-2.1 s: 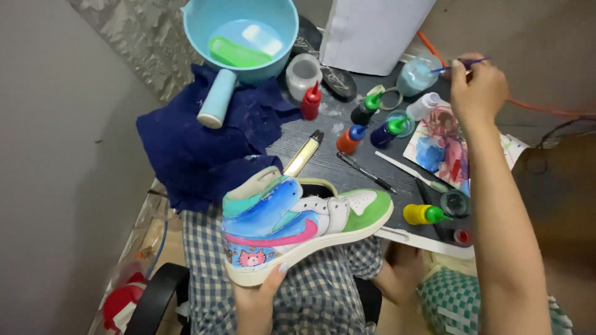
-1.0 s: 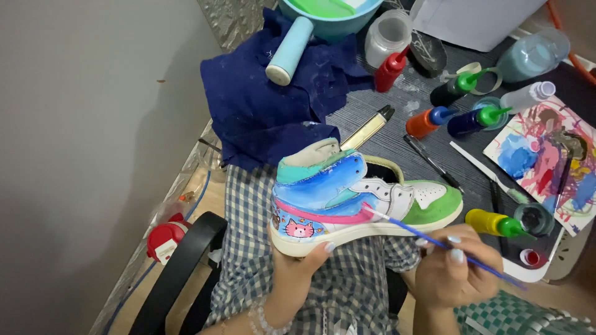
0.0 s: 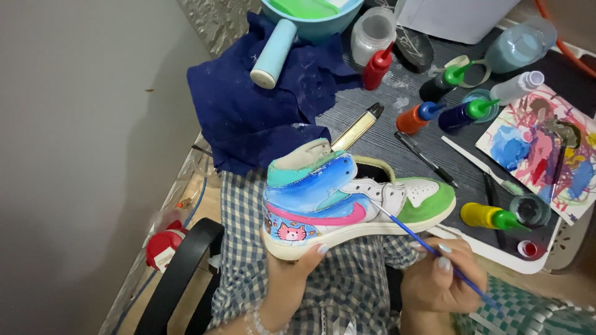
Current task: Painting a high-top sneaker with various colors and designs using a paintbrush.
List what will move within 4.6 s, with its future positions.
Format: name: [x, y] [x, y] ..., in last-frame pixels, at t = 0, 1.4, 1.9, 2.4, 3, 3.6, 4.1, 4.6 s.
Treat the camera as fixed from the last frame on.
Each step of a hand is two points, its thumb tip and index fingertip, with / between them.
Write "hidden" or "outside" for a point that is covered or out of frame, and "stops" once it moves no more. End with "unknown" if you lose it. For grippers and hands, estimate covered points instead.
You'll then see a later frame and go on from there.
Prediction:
painted high-top sneaker: [345, 203] hidden hidden [320, 207] [326, 207] [332, 208] [346, 205] [346, 206]
blue-handled paintbrush: [433, 251] [588, 198] [586, 201] [585, 198] outside [577, 283] [437, 261] [436, 267]
right hand: [447, 260]/[445, 253] [590, 194]/[583, 188] [592, 198]/[586, 192] [589, 196]/[583, 192] outside [590, 275]/outside [447, 261]/[444, 250] [445, 272]/[433, 263]

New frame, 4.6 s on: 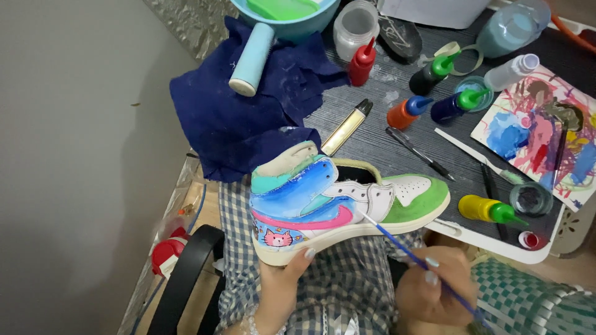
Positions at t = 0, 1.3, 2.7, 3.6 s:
blue-handled paintbrush: [425, 267] [410, 265] [409, 272] [436, 277]
right hand: [433, 272]/[422, 263] [418, 273]/[415, 263] [416, 284]/[413, 273] [442, 276]/[425, 266]

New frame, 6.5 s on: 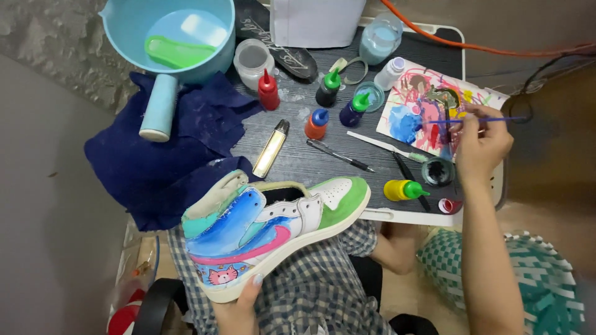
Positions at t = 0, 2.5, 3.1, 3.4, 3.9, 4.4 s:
blue-handled paintbrush: [470, 120] [359, 271] [356, 269] [363, 266] [338, 283] [345, 284]
right hand: [472, 116]/[468, 107] [361, 288]/[367, 268] [361, 272]/[366, 270] [368, 283]/[372, 268] [344, 286]/[338, 283] [379, 256]/[407, 286]

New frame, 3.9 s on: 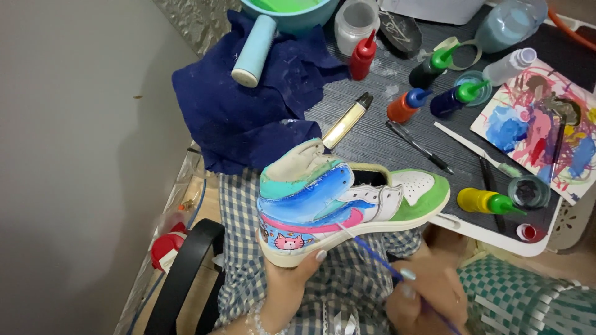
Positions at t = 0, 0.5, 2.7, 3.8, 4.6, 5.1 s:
painted high-top sneaker: [342, 207] [343, 207] [325, 209] [319, 207] stops
blue-handled paintbrush: [399, 276] [397, 278] outside outside [574, 149] [581, 149]
left hand: [322, 249]/[286, 210] [321, 252]/[280, 212] [307, 245]/[271, 214] [305, 243]/[266, 210] [307, 242]/[265, 208] [304, 243]/[263, 214]
right hand: [406, 281]/[397, 276] [445, 262]/[472, 302] outside outside [580, 144]/[563, 142] [584, 146]/[571, 143]

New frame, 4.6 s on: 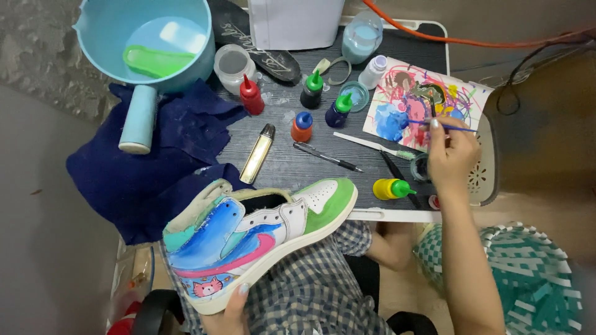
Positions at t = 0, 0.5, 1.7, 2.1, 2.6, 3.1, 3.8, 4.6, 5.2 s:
painted high-top sneaker: [254, 238] [254, 238] [261, 235] [264, 234] stops
blue-handled paintbrush: [438, 126] [443, 125] [396, 265] [343, 270] [353, 269] [351, 273] [350, 286] stops
left hand: [247, 278]/[200, 259] [247, 280]/[202, 265] [250, 279]/[213, 253] [253, 281]/[226, 254] [255, 282]/[224, 255] [256, 281]/[222, 254] [258, 282]/[224, 255] [258, 283]/[225, 255] [257, 282]/[218, 254]
right hand: [439, 121]/[430, 122] [443, 122]/[435, 122] [428, 281]/[415, 270] [354, 277]/[347, 273] [361, 284]/[354, 273] [356, 284]/[352, 275] [359, 302]/[355, 288] [359, 298]/[351, 283] [366, 311]/[355, 282]

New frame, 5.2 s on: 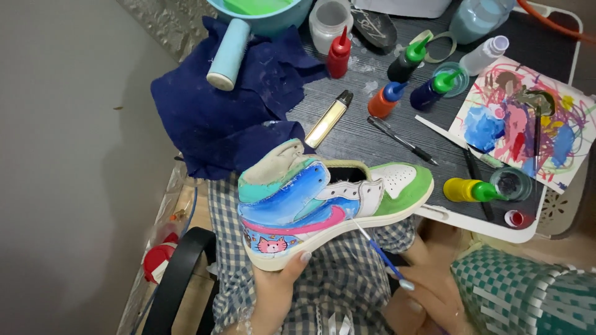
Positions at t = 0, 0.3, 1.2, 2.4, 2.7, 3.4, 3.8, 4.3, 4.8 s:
blue-handled paintbrush: [400, 278] [405, 278] [416, 281] [521, 237] [424, 265] [412, 264] [413, 260] [436, 263] outside
right hand: [411, 310]/[404, 278] [418, 293]/[408, 284] [410, 261]/[403, 247] [541, 228]/[519, 221] [439, 287]/[431, 268] [423, 277]/[405, 263] [415, 259]/[400, 250] [471, 280]/[441, 264] outside

